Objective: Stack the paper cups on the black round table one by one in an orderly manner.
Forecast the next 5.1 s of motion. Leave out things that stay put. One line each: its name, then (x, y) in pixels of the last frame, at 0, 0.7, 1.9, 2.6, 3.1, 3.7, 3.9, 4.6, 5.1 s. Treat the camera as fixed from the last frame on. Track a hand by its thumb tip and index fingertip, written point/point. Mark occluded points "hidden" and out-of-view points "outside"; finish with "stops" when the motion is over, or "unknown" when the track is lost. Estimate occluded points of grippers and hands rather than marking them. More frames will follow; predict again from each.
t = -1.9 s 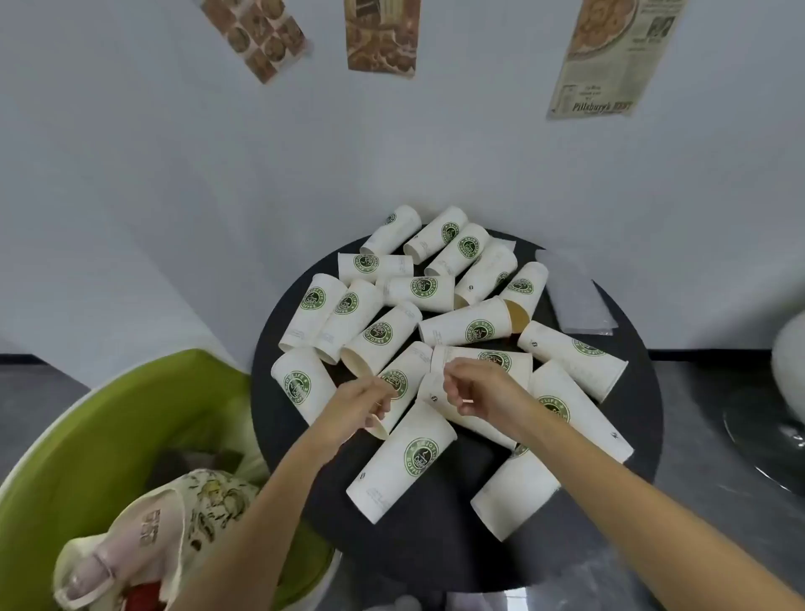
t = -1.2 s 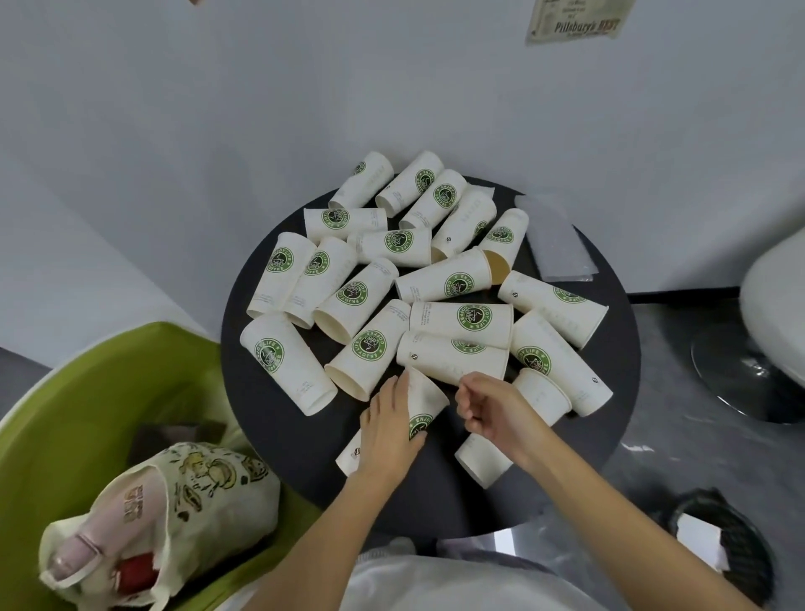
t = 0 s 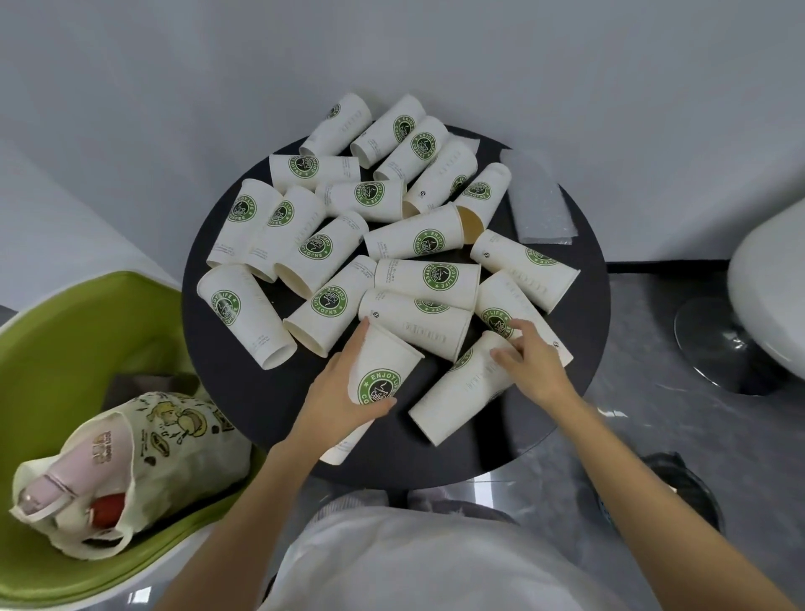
white paper cup with green logo: (370, 391) (324, 388) (334, 367) (332, 366) (329, 369) (343, 373) (346, 373) (337, 360) (331, 364)
white paper cup with green logo: (465, 388) (467, 317) (375, 306) hidden hidden hidden hidden hidden hidden
white paper cup with green logo: (416, 322) (416, 322) (416, 322) (418, 324) (431, 288) (392, 304) (394, 304) hidden hidden
left hand: (396, 400)/(366, 316) (354, 403)/(333, 315) (371, 381)/(348, 292) (365, 377)/(341, 296) (355, 387)/(344, 302) (381, 386)/(370, 299) (383, 384)/(373, 298) (378, 370)/(358, 287) (368, 376)/(346, 290)
right hand: (494, 351)/(506, 327) (532, 287)/(525, 266) (430, 309)/(428, 283) (455, 330)/(474, 306) (493, 277)/(489, 248) (397, 313)/(387, 289) (398, 313)/(387, 286) (474, 287)/(486, 269) (465, 300)/(474, 278)

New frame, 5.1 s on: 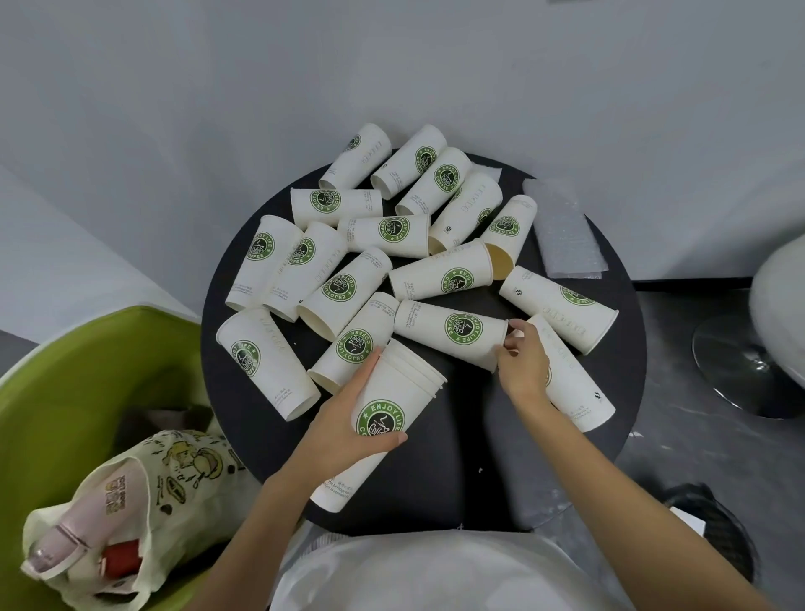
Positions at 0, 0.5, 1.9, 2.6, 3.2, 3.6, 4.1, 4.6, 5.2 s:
white paper cup with green logo: (371, 433) (371, 436) (383, 437) (387, 442) (380, 440) (374, 441) (384, 434) (386, 428) (357, 450)
white paper cup with green logo: (452, 333) (453, 335) (429, 352) hidden hidden hidden hidden hidden hidden
white paper cup with green logo: (565, 375) (565, 375) (565, 375) (558, 388) (522, 377) (507, 321) (455, 344) (441, 332) (402, 350)
left hand: (406, 439)/(382, 348) (407, 442)/(381, 352) (422, 441)/(396, 348) (427, 445)/(403, 350) (415, 441)/(393, 348) (409, 448)/(390, 352) (422, 438)/(401, 344) (423, 429)/(397, 334) (411, 425)/(376, 338)
right hand: (500, 347)/(508, 323) (508, 339)/(516, 316) (432, 358)/(415, 335) (511, 354)/(521, 315) (483, 350)/(510, 301) (507, 269)/(547, 248) (455, 318)/(476, 305) (457, 333)/(445, 308) (413, 350)/(396, 338)

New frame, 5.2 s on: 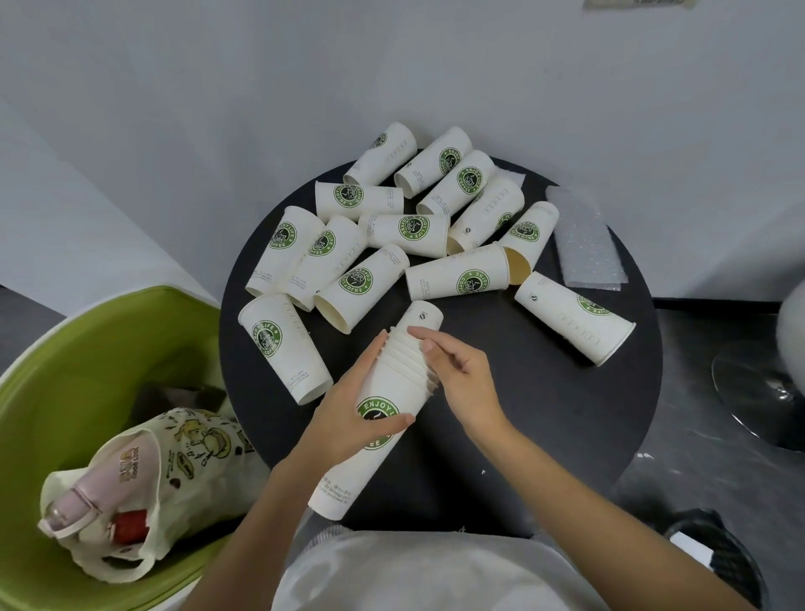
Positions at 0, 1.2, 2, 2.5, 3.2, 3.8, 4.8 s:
white paper cup with green logo: (364, 438) (293, 479) (292, 472) (312, 458) (326, 445) (299, 452) (186, 450)
white paper cup with green logo: (418, 321) (397, 363) (381, 325) (385, 319) (354, 339) (306, 343) hidden
left hand: (417, 418)/(389, 331) (339, 445)/(291, 364) (337, 443)/(296, 359) (361, 443)/(328, 350) (370, 424)/(333, 337) (346, 422)/(302, 338) (232, 410)/(174, 347)
right hand: (425, 345)/(409, 332) (415, 411)/(364, 369) (384, 352)/(399, 279) (409, 279)/(432, 263) (391, 330)/(382, 301) (354, 341)/(330, 337) (251, 304)/(237, 299)

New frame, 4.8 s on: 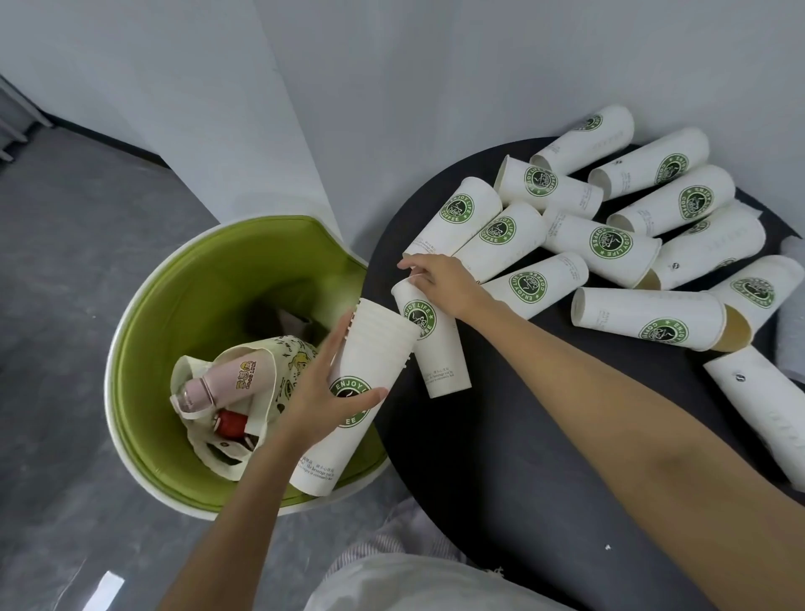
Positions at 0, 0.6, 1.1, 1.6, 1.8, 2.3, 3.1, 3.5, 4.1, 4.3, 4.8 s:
white paper cup with green logo: (341, 418) (333, 421) (376, 432) (417, 439) (429, 438) (431, 430) (405, 423) (405, 427) (435, 434) (441, 442) (469, 466)
white paper cup with green logo: (430, 335) (441, 322) (495, 283) (493, 322) (502, 325) hidden hidden hidden hidden hidden hidden
white paper cup with green logo: (532, 287) (532, 287) (532, 287) (532, 287) (532, 287) (532, 287) (528, 294) (514, 289) (577, 281) (574, 300) (555, 332)
left hand: (386, 391)/(353, 309) (377, 396)/(347, 313) (424, 417)/(403, 323) (465, 420)/(445, 324) (478, 417)/(458, 322) (475, 408)/(450, 317) (447, 400)/(420, 317) (447, 405)/(423, 318) (482, 421)/(471, 323) (493, 433)/(477, 329) (531, 454)/(511, 338)
right hand: (417, 278)/(402, 266) (457, 262)/(429, 254) (555, 234)/(531, 212) (510, 316)/(490, 292) (510, 329)/(494, 302) (517, 301)/(510, 270) (510, 337)/(473, 293) (514, 323)/(507, 260) (638, 264)/(655, 227) (625, 279)/(636, 250) (572, 330)/(585, 294)

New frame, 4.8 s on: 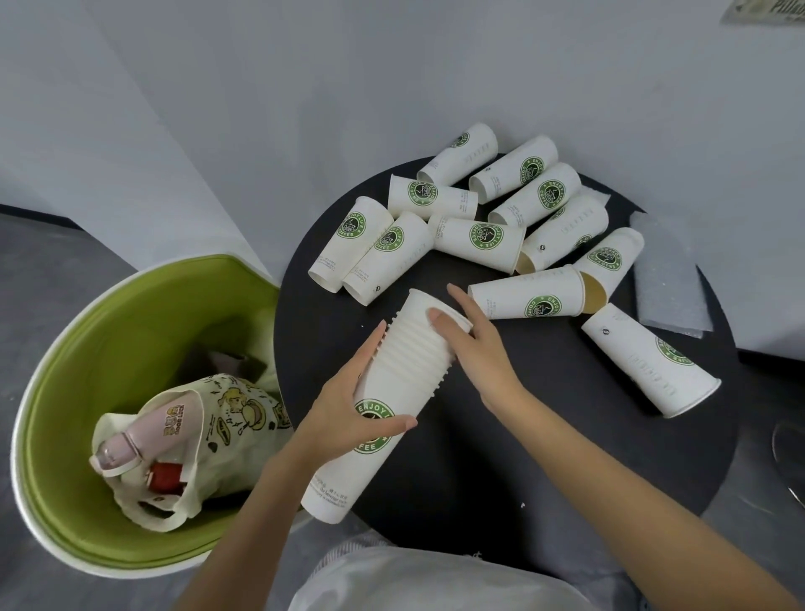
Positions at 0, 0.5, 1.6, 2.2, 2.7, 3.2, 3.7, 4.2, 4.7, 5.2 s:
white paper cup with green logo: (360, 445) (371, 442) (403, 406) (376, 411) (377, 415) (388, 415) (411, 411) (443, 406) (482, 396) (470, 391)
white paper cup with green logo: (528, 295) (528, 295) (524, 296) (505, 296) (501, 303) (472, 308) (487, 309) hidden hidden hidden
white paper cup with green logo: (650, 359) (650, 359) (650, 359) (650, 359) (650, 359) (650, 359) (650, 359) (660, 339) (652, 347) (660, 355)
left hand: (415, 423)/(385, 324) (422, 401)/(398, 320) (458, 381)/(444, 302) (431, 385)/(415, 305) (438, 394)/(429, 311) (453, 392)/(438, 305) (471, 390)/(459, 307) (499, 393)/(497, 312) (539, 390)/(541, 310) (527, 383)/(533, 304)
right hand: (433, 307)/(447, 277) (452, 317)/(432, 303) (580, 296)/(574, 277) (563, 291)/(557, 266) (556, 280)/(544, 254) (489, 314)/(478, 288) (509, 318)/(502, 291) (701, 359)/(694, 336) (713, 367)/(743, 354) (734, 384)/(766, 366)

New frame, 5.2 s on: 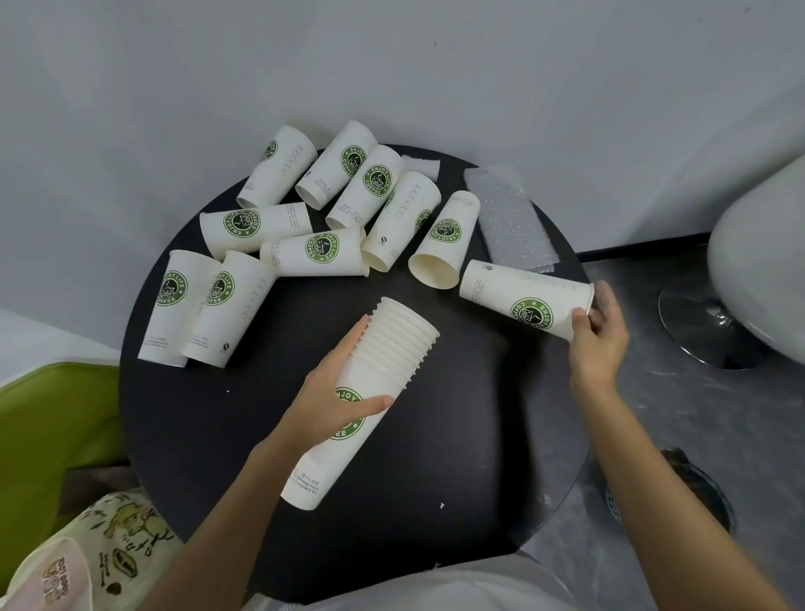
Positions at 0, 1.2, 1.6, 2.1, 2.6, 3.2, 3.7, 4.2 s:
white paper cup with green logo: (332, 435) (313, 479) (310, 478) (293, 461) (243, 444) (195, 452) (202, 471) (218, 502)
white paper cup with green logo: (527, 299) (384, 347) (374, 345) hidden hidden hidden hidden hidden
white paper cup with green logo: (229, 307) (229, 307) (229, 307) (229, 307) (229, 307) (225, 303) (231, 323) (291, 292)
left hand: (390, 398)/(369, 315) (378, 436)/(351, 347) (375, 433)/(347, 345) (358, 413)/(321, 329) (306, 393)/(262, 321) (253, 399)/(210, 336) (265, 416)/(218, 347) (282, 444)/(235, 366)
right hand: (576, 315)/(596, 288) (404, 338)/(389, 313) (394, 337)/(376, 316) (392, 294)/(378, 280) (319, 272)/(305, 267) (249, 262)/(236, 249) (271, 289)/(253, 270) (343, 272)/(330, 247)

